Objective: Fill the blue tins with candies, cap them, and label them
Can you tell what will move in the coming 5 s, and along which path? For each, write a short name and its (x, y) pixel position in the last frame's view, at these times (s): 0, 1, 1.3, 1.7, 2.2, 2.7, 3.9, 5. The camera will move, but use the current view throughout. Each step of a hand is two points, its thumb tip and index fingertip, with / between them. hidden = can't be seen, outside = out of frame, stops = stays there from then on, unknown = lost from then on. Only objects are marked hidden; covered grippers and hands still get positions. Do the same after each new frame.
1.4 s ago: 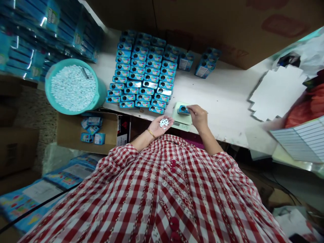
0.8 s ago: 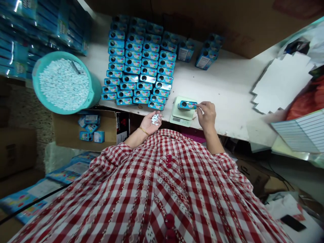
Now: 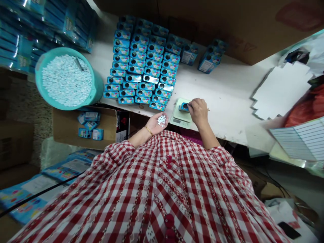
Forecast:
blue candy tin: (186, 107) (188, 105) (190, 67) (189, 56) stops
blue candy tin: (209, 62) (209, 62) (209, 62) (209, 59) (181, 105) (186, 107) (187, 84) (186, 66)
blue candy tin: (215, 51) (215, 51) (215, 51) (215, 51) (215, 51) (215, 51) (215, 51) (183, 106)
handful of white candies: (161, 120) (156, 118) (149, 117) (148, 116) (160, 115) (153, 126) (154, 122) (160, 120)
left hand: (162, 113)/(165, 114) (158, 112)/(160, 112) (152, 112)/(153, 111) (151, 111)/(151, 110) (159, 109)/(163, 108) (156, 119)/(159, 119) (156, 117)/(156, 118) (161, 116)/(164, 114)
right hand: (188, 106)/(186, 105) (191, 109)/(190, 101) (192, 73)/(192, 65) (209, 62)/(206, 63) (186, 108)/(184, 106) (158, 126)/(155, 124) (189, 89)/(190, 81) (187, 111)/(184, 109)

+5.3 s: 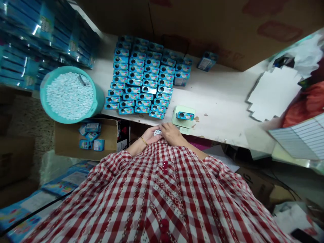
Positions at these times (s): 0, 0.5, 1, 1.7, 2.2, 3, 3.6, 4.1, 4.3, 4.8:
blue candy tin: (185, 115) (185, 115) (185, 115) (185, 115) (185, 115) (185, 115) (185, 115) (185, 115) (184, 115) (184, 96)
handful of white candies: (157, 132) (152, 136) (169, 121) (165, 118) (156, 126) (164, 128) (163, 125) (154, 127) (154, 128) (151, 125)
left hand: (160, 128)/(163, 124) (154, 132)/(159, 126) (170, 116)/(174, 113) (167, 114)/(170, 110) (156, 120)/(160, 117) (167, 124)/(173, 118) (164, 122)/(169, 116) (155, 123)/(159, 117) (155, 124)/(159, 118) (152, 122)/(156, 116)
right hand: (163, 132)/(160, 126) (156, 136)/(154, 134) (174, 119)/(172, 118) (199, 114)/(194, 113) (192, 119)/(197, 110) (169, 127)/(165, 125) (192, 115)/(189, 112) (192, 118)/(189, 116) (186, 117)/(184, 117) (186, 101)/(185, 94)

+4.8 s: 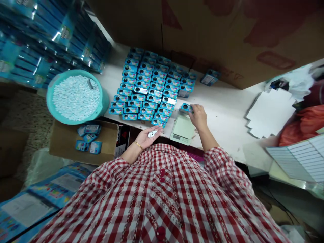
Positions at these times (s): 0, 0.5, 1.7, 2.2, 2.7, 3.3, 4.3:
blue candy tin: (187, 108) (184, 95) stops
blue candy tin: (210, 78) (208, 77) (186, 127) (186, 127) (186, 127) (186, 127) (182, 129)
handful of white candies: (152, 134) (151, 137) (152, 145) (154, 146) (162, 144) (165, 137) (170, 131)
left hand: (154, 131)/(158, 125) (152, 134)/(155, 129) (154, 137)/(162, 135) (158, 139)/(164, 138) (166, 137)/(169, 138) (166, 131)/(170, 131) (171, 123)/(173, 124)
right hand: (188, 112)/(188, 106) (208, 82)/(213, 73) (156, 146)/(153, 143) (158, 147)/(155, 144) (168, 144)/(164, 142) (188, 131)/(192, 122) (184, 135)/(181, 126)

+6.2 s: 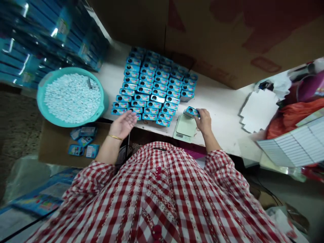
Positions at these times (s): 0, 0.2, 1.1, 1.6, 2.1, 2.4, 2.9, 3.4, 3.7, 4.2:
blue candy tin: (192, 112) (186, 102) stops
pale green digital scale: (185, 128) (185, 128) (201, 131) (231, 140) (237, 139) stops
left hand: (127, 113)/(130, 112) (146, 123)/(148, 122) (207, 134)/(204, 130) (217, 140)/(213, 137) (193, 139)/(188, 137) (184, 142)/(179, 138) (189, 146)/(185, 140) (208, 140)/(210, 134) (208, 140)/(211, 134) (209, 142)/(214, 136)
right hand: (194, 115)/(194, 109) (190, 106)/(191, 99) (204, 138)/(208, 132) (221, 144)/(221, 137) (206, 135)/(204, 129) (182, 151)/(180, 147) (182, 166)/(181, 162) (209, 155)/(208, 153) (213, 139)/(212, 138) (215, 143)/(213, 141)

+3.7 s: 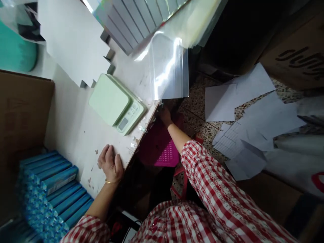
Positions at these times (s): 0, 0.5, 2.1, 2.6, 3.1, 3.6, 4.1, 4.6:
teal plastic basin: hidden (160, 108) hidden hidden outside outside outside outside
left hand: (118, 155)/(112, 146) (118, 156)/(111, 145) (121, 152)/(116, 142) (118, 152)/(115, 140) outside/(93, 220) outside outside outside
right hand: (156, 109)/(159, 107) (163, 108)/(162, 108) unknown

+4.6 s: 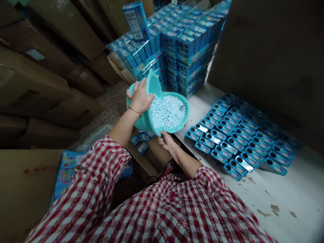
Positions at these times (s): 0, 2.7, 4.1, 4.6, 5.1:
teal plastic basin: (146, 103) hidden outside outside hidden
left hand: (155, 95)/(153, 77) outside outside outside outside/(244, 239)

